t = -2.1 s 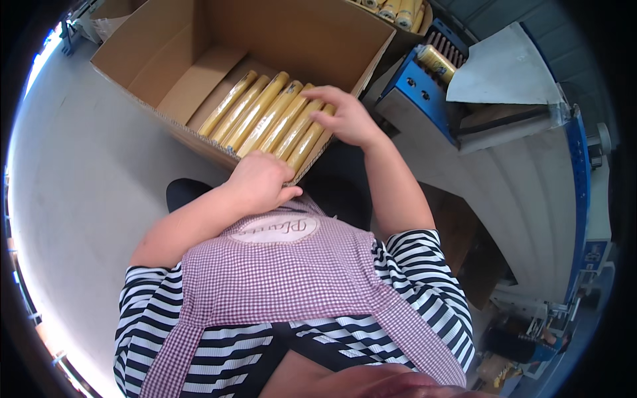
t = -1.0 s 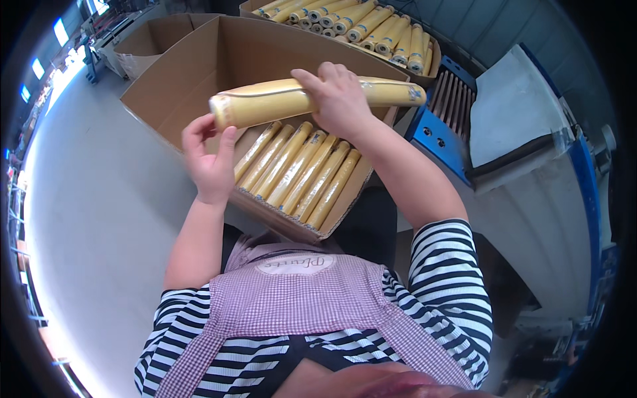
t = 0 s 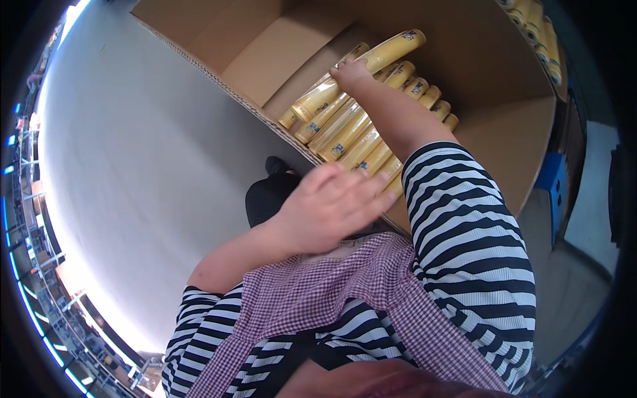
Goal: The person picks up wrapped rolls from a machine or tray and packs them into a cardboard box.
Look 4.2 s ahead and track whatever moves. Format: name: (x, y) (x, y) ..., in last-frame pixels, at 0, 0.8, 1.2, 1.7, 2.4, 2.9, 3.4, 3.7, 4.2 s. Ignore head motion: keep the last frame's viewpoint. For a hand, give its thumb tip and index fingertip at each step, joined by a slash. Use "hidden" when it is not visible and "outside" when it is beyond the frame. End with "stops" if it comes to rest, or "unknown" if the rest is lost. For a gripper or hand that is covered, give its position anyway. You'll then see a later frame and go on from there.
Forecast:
yellow wrapped roll: (358, 72) (341, 91) (343, 96) (356, 92) stops
yellow wrapped roll: hidden hidden hidden (587, 150) (587, 150) (566, 50) (350, 48) (324, 59) (312, 80)
left hand: (360, 209)/(384, 193) (358, 201)/(381, 194) (367, 186)/(386, 179) (363, 201)/(373, 196) (360, 200)/(363, 198) (371, 196)/(378, 194) (346, 190)/(353, 160) (300, 148)/(306, 125) (308, 162)/(319, 152)
right hand: (341, 79)/(335, 72) (331, 111)/(322, 103) (328, 136)/(317, 121) (422, 19)/outside (571, 128)/(577, 122) (571, 88)/(574, 59) (341, 56)/(330, 50) (319, 63)/(314, 58) (318, 101)/(306, 94)

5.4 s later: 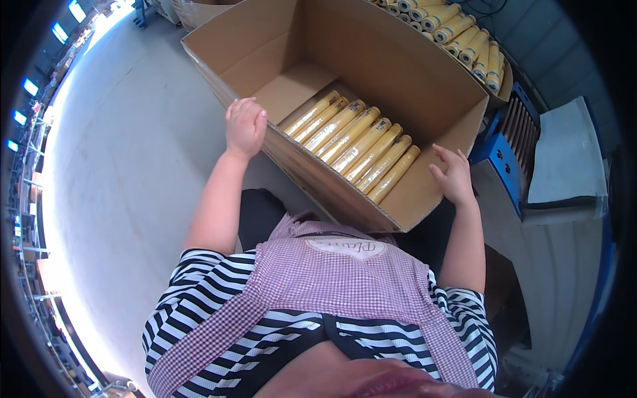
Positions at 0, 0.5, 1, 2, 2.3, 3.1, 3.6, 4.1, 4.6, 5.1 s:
left hand: (264, 112)/(262, 114) (262, 108)/(259, 110) (265, 104)/(262, 109) (263, 107)/(262, 109) (268, 107)/(268, 108) (300, 98)/(297, 97) stops
right hand: (434, 168)/(436, 147) (429, 163)/(432, 144) (429, 162)/(434, 142) (425, 165)/(430, 144) (433, 145)/(434, 122) (497, 163)/(502, 156) (500, 184)/(504, 169) (492, 183)/(498, 168) stops

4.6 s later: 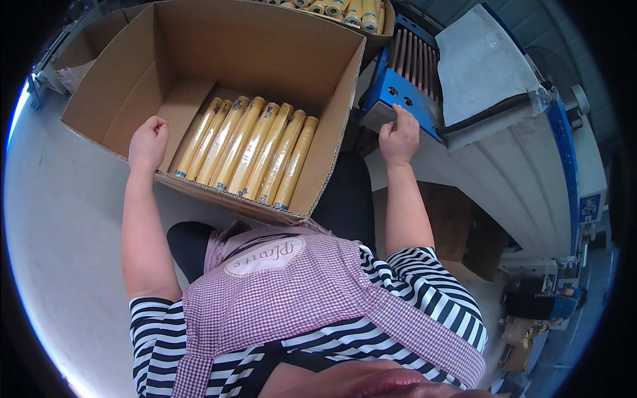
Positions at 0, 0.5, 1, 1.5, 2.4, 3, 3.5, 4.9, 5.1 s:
yellow wrapped roll: hidden hidden (422, 65) (395, 44) outside (168, 96) (180, 120) (158, 116) (158, 116)
left hand: (163, 126)/(163, 127) (163, 126)/(164, 125) (164, 126)/(164, 126) (158, 132)/(159, 131) (189, 164)/(186, 158) (193, 184)/(195, 166) (200, 192)/(203, 179) (195, 162)/(194, 158) (189, 154)/(187, 159)
right hand: (394, 122)/(396, 105) (395, 122)/(395, 105) (393, 121)/(395, 106) (403, 46)/(408, 30) outside (157, 95)/(162, 83) (163, 134)/(158, 132) (250, 107)/(241, 103) (326, 70)/(317, 54)

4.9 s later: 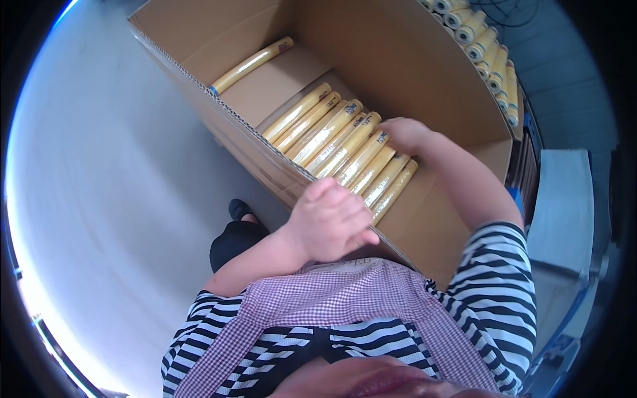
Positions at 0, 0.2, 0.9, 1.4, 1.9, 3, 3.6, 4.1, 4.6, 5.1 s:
left hand: (379, 236)/(363, 216) (371, 218)/(355, 212) (367, 176)/(344, 174) (357, 171)/(338, 164) stops
right hand: (391, 141)/(379, 127) (484, 165)/(484, 142) (511, 234)/(518, 224) (506, 241)/(513, 233) (502, 238)/(508, 230) (490, 238)/(497, 228) (483, 238)/(490, 228) (481, 238)/(488, 228) (480, 236)/(490, 224) (472, 236)/(482, 221)

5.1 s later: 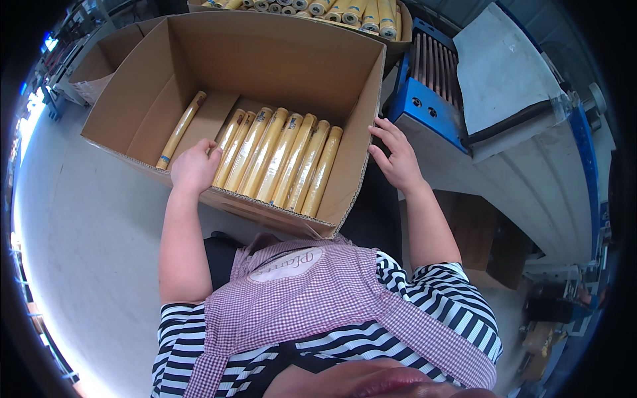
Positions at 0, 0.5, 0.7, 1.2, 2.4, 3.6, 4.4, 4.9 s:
yellow wrapped roll with white edge: hidden hidden hidden hidden hidden (466, 97) outside (217, 52)

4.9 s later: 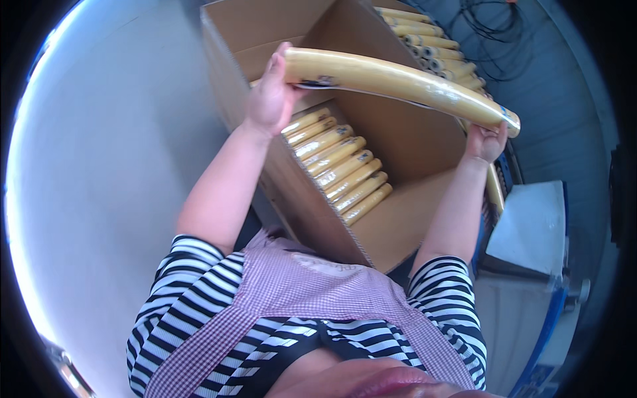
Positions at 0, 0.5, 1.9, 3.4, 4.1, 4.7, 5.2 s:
yellow wrapped roll with white edge: (403, 83) (374, 76) (288, 53) (310, 61) (318, 75) (321, 87) (350, 104)
yellow wrapped roll: (494, 187) (494, 187) (359, 100) (344, 156) stops
yellow wrapped roll: hidden hidden (478, 191) (390, 158) (334, 187) (343, 201) (359, 184)
left hand: (273, 53)/(292, 42) (269, 57)/(269, 50) (180, 71)/(193, 68) (225, 57)/(225, 58) (240, 61)/(244, 61) (241, 70)/(250, 67) (301, 87)/(294, 84)
right hand: (504, 122)/(494, 104) (466, 110)/(450, 99) (399, 118)/(393, 108) (378, 169)/(368, 159) (335, 173)/(328, 166) (320, 212)/(312, 202) (358, 110)/(366, 83)

